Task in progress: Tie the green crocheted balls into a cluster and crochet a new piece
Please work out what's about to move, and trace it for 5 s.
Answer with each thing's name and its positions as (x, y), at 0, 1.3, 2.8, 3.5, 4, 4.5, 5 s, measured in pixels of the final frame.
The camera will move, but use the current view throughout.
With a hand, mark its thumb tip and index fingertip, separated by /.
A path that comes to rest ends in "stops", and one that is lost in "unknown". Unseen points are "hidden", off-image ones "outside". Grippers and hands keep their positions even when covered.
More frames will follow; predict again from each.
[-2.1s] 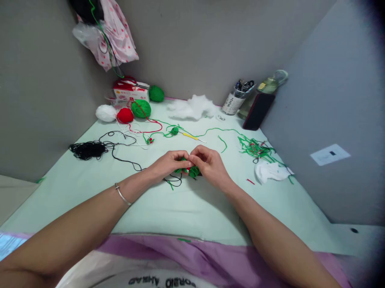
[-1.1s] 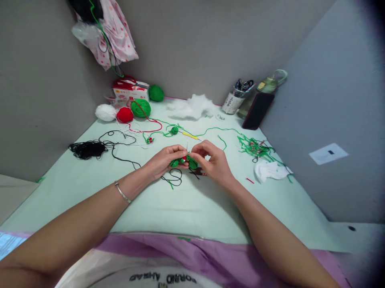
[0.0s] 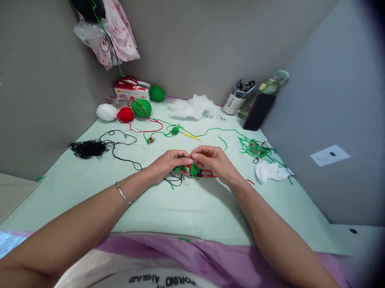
left hand: (196, 160)/(192, 164) (193, 155)/(189, 159) (191, 161)/(193, 162) (194, 161)/(190, 161) (194, 154)/(190, 152) (196, 160)/(194, 159) (192, 153)/(189, 154)
right hand: (193, 153)/(193, 157) (195, 146)/(199, 153) (193, 151)/(200, 157) (196, 148)/(202, 155) (193, 148)/(197, 156) (198, 145)/(201, 152) (200, 144)/(204, 147)

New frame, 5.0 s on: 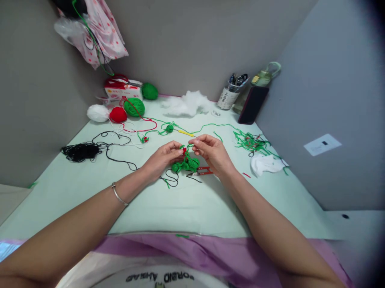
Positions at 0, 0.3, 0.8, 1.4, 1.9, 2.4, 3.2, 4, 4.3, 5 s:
cluster of green crocheted balls with red accents: (186, 162) (183, 166) (182, 169) (181, 159) (180, 157) (180, 159) (180, 160) (177, 171) (177, 173) (174, 172)
silver yarn needle: (188, 146) (195, 142) (207, 130) (191, 147) (187, 149) (186, 150) hidden hidden (192, 152) (208, 136)
left hand: (186, 150)/(183, 151) (189, 151)/(187, 151) (191, 156)/(186, 157) (183, 147)/(181, 147) (182, 145)/(180, 145) (185, 148)/(182, 147) (186, 150)/(182, 149) (192, 159)/(189, 161) stops
right hand: (193, 141)/(197, 144) (198, 137)/(200, 141) (206, 133)/(210, 138) (194, 145)/(196, 148) (192, 148)/(191, 152) (187, 151)/(188, 153) (184, 150)/(187, 153) (189, 150)/(188, 153) (192, 146)/(195, 149) (205, 137)/(206, 138)

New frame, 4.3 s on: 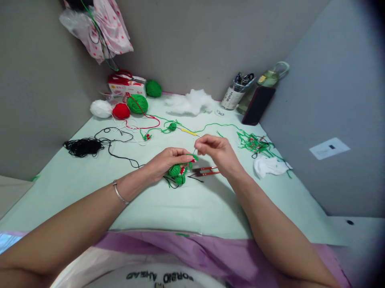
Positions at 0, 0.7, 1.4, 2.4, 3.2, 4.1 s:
cluster of green crocheted balls with red accents: (179, 172) (176, 170) (174, 160) (176, 162) (179, 168) (182, 173)
silver yarn needle: (195, 150) (212, 135) (191, 149) (190, 149) (195, 153) (198, 140)
left hand: (194, 159)/(191, 163) (194, 158)/(191, 160) (187, 150)/(186, 148) (189, 151)/(188, 151) (194, 159)/(190, 163) (197, 164)/(189, 169)
right hand: (195, 144)/(198, 148) (209, 136)/(210, 137) (197, 151)/(194, 154) (190, 150)/(193, 153) (194, 148)/(195, 151) (196, 142)/(201, 145)

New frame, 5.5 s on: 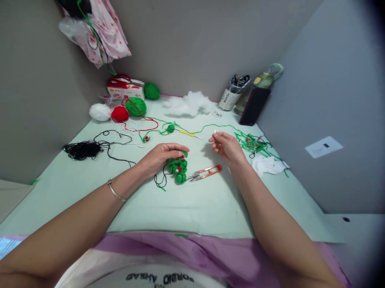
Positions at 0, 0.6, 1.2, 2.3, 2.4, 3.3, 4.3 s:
small green crocheted ball with yarn tail: (171, 128) (171, 128) (171, 128) (171, 128) (171, 128) (170, 118) (202, 134)
red thread snips: (206, 172) (207, 171) (189, 154) (189, 151) (190, 152) (204, 161) (204, 161)
left hand: (186, 155)/(188, 152) (182, 152)/(185, 140) (186, 155)/(189, 140) (182, 150)/(185, 140) (180, 145)/(184, 135) (173, 121)/(173, 115) (191, 140)/(190, 150)
right hand: (211, 135)/(213, 137) (207, 173)/(206, 173) (192, 152)/(195, 162) (191, 147)/(187, 146) (192, 148)/(189, 150) (201, 141)/(197, 140) (202, 134)/(204, 136)

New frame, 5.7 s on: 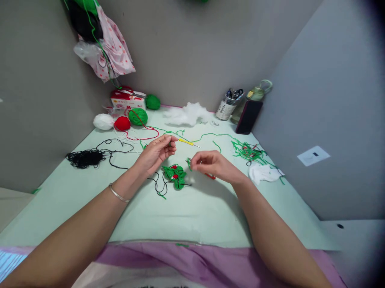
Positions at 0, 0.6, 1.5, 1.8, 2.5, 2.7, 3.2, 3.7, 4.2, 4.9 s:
silver yarn needle: hidden (197, 152) (191, 149) (191, 149) (190, 151) (191, 151) (190, 151) (191, 153) (188, 156) (185, 155)
left hand: (173, 137)/(175, 141) (179, 144)/(182, 147) (183, 160)/(192, 148) (182, 159)/(193, 147) (183, 160)/(192, 148) (183, 160)/(192, 149) (184, 158)/(192, 149) (181, 159)/(192, 152) (180, 159)/(191, 151) (185, 155)/(185, 154)
right hand: (193, 168)/(194, 169) (199, 159)/(199, 160) (192, 152)/(190, 155) (192, 154)/(190, 156) (192, 156)/(191, 159) (192, 155)/(191, 160) (191, 155)/(191, 159) (190, 157)/(190, 160) stops

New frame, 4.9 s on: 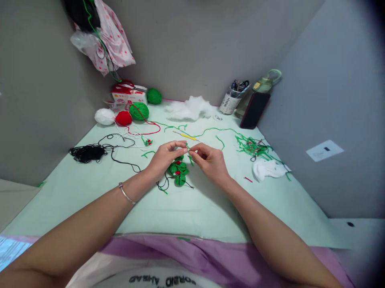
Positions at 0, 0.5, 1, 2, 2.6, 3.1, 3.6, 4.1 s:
small green crocheted ball with yarn tail: (179, 158) (178, 158) (178, 159) (180, 157) (187, 147) (199, 152) (192, 163) (199, 162)
silver yarn needle: (188, 150) (187, 150) (189, 150) (195, 147) hidden hidden (188, 147) (196, 154)
left hand: (188, 150)/(187, 149) (187, 150)/(185, 154) (186, 152)/(185, 154) (186, 151)/(182, 153) (185, 148)/(182, 149) (180, 145)/(177, 146) (183, 141)/(181, 144) (193, 153)/(191, 157)
right hand: (191, 152)/(191, 156) (190, 153)/(190, 156) (193, 152)/(191, 156) (196, 150)/(195, 153) (195, 146)/(193, 145) (198, 145)/(200, 149) (194, 147)/(190, 153) (194, 149)/(196, 153)

